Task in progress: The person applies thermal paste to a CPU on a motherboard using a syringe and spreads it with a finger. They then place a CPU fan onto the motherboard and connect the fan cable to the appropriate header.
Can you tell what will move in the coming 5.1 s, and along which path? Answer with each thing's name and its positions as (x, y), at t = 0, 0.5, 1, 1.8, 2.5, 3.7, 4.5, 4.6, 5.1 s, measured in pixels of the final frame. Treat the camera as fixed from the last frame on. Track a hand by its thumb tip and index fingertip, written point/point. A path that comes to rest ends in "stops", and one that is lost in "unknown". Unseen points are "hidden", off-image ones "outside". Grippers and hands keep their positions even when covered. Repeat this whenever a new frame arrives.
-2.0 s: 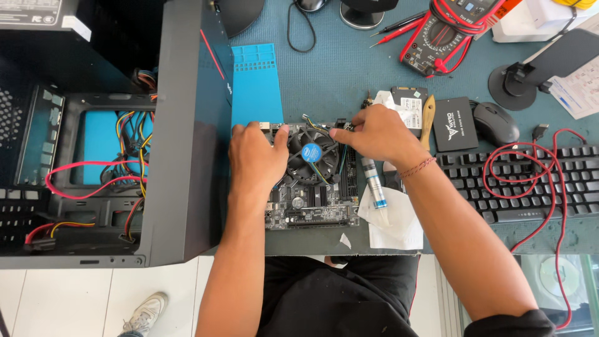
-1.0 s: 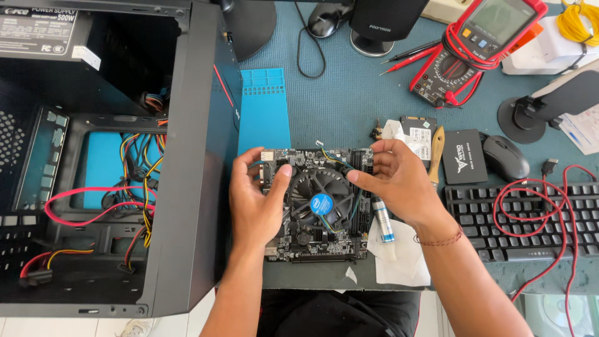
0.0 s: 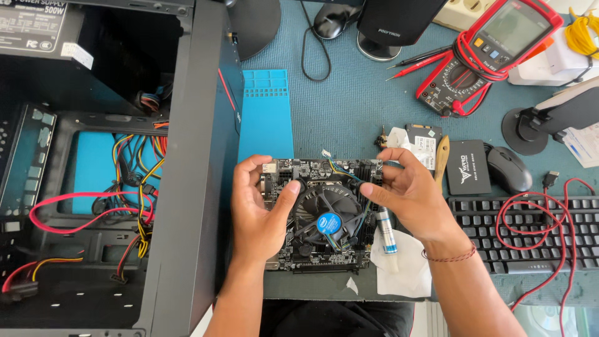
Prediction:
black motherboard with CPU fan: (320, 214) (318, 213) (322, 203) (323, 203) (351, 210) (371, 237) (364, 212) (369, 208) (375, 184)
left hand: (293, 183)/(264, 157) (291, 182)/(268, 159) (303, 174)/(299, 164) (290, 180)/(260, 187) (309, 153)/(265, 149) (320, 180)/(296, 160) (288, 165)/(274, 156) (293, 174)/(278, 153) (302, 187)/(290, 163)
right hand: (359, 190)/(373, 159) (363, 187)/(377, 158) (366, 180)/(374, 153) (361, 172)/(368, 146) (397, 171)/(399, 140) (422, 176)/(419, 134) (413, 154)/(414, 131) (418, 147)/(420, 124) (424, 113)/(432, 87)

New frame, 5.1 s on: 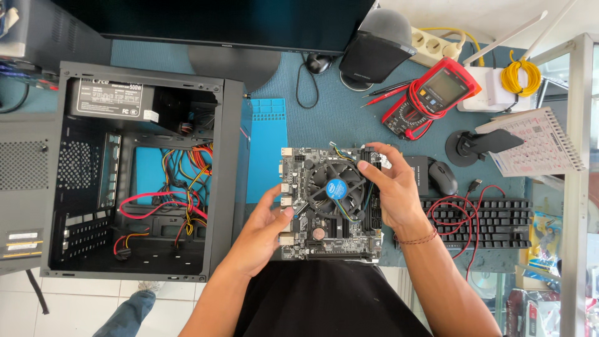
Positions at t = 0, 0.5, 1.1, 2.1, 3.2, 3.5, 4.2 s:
black motherboard with CPU fan: (330, 204) (325, 196) (325, 197) (328, 190) (331, 191) (332, 191) (330, 197)
left hand: (289, 208)/(285, 186) (284, 207)/(273, 181) (287, 207)/(274, 181) (292, 198)/(275, 173) (297, 198)/(282, 170) (295, 202)/(283, 174) (294, 212)/(283, 181)
right hand: (361, 164)/(370, 146) (367, 186)/(392, 149) (359, 197)/(360, 192) (369, 183)/(368, 185) (375, 184)/(372, 188) (373, 185)/(370, 193) (367, 196)/(369, 190)

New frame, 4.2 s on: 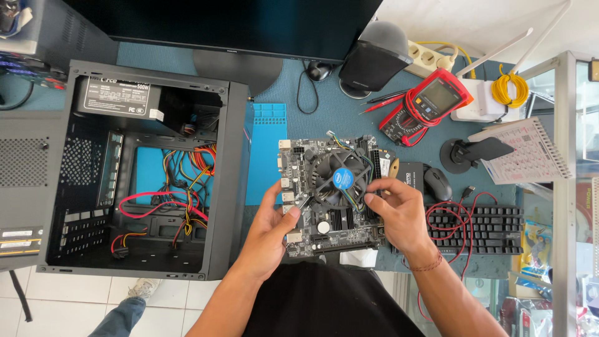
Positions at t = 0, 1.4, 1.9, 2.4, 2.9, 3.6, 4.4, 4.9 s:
black motherboard with CPU fan: (330, 196) (325, 198) (321, 196) (317, 201) (317, 200) (323, 202) (328, 235) (329, 240)
left hand: (295, 209)/(284, 180) (310, 212)/(280, 184) (306, 211)/(286, 186) (306, 219)/(285, 193) (305, 222)/(282, 193) (310, 219)/(289, 192) (313, 256)/(289, 224) (314, 265)/(293, 233)
right hand: (366, 196)/(368, 190) (356, 204)/(361, 208) (354, 209)/(355, 199) (349, 216)/(355, 208) (352, 216)/(357, 211) (351, 215)/(368, 178) (358, 216)/(355, 193) (361, 229)/(361, 203)

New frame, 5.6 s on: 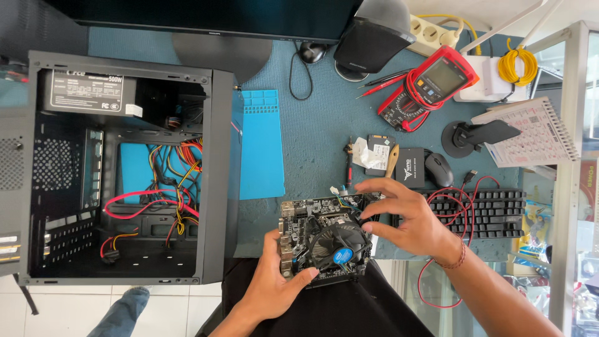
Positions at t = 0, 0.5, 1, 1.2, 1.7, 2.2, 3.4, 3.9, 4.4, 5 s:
black motherboard with CPU fan: (327, 239) (326, 236) (329, 238) (329, 239) (328, 241) (330, 243) (330, 236) (319, 231) (322, 229) (312, 204)
left hand: (315, 267)/(290, 231) (317, 266)/(290, 232) (317, 269)/(289, 233) (318, 269)/(291, 233) (319, 271)/(292, 235) (319, 273)/(294, 239) (320, 266)/(293, 230) (301, 220)/(276, 200) (301, 201)/(287, 192) (289, 180)/(272, 172)
right hand: (364, 226)/(362, 218) (368, 219)/(361, 217) (371, 220)/(365, 222) (371, 220)/(365, 224) (373, 223)/(367, 220) (376, 224)/(369, 224) (364, 219)/(372, 224) (358, 213)/(372, 199) (349, 203)/(345, 183) (337, 178)/(334, 161)

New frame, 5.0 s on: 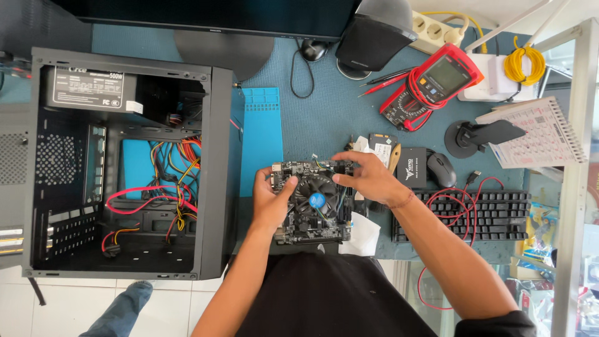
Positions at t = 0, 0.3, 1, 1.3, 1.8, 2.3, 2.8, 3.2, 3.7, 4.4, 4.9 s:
black motherboard with CPU fan: (313, 202) (306, 200) (305, 201) (302, 200) (302, 199) (303, 199) (302, 199) (304, 198) (305, 198) (300, 201) (298, 205)
left hand: (290, 178)/(274, 169) (288, 179)/(271, 170) (286, 176)/(267, 168) (284, 176)/(265, 168) (302, 165)/(297, 158) (300, 158)/(308, 153) (304, 164)/(308, 162) (299, 167)/(310, 156) (309, 209)/(307, 198) (291, 225)/(288, 210) (281, 217)/(265, 197)
right hand: (338, 177)/(336, 160) (327, 178)/(324, 160) (324, 177)/(324, 161) (323, 174)/(322, 158) (322, 174)/(319, 171) (321, 174)/(317, 171) (323, 172)/(319, 173) (323, 173)/(321, 173) (324, 214)/(322, 210) (320, 213)/(319, 210) (321, 216)/(319, 215)

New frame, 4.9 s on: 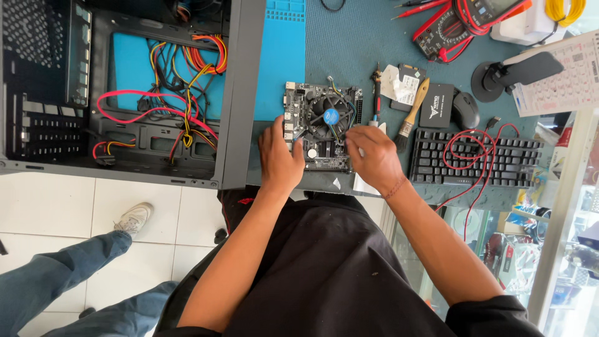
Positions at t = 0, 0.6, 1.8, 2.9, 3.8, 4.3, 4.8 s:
left hand: (299, 142)/(282, 118) (300, 140)/(283, 117) (303, 138)/(289, 116) (307, 142)/(296, 116) (306, 138)/(294, 109) (306, 139)/(294, 111) (311, 134)/(288, 115)
right hand: (347, 138)/(346, 136) (313, 137)/(314, 134) (314, 132)/(315, 135) (318, 132)/(322, 134) (314, 131)/(323, 131) (312, 131)/(320, 127) (312, 126)/(314, 130)

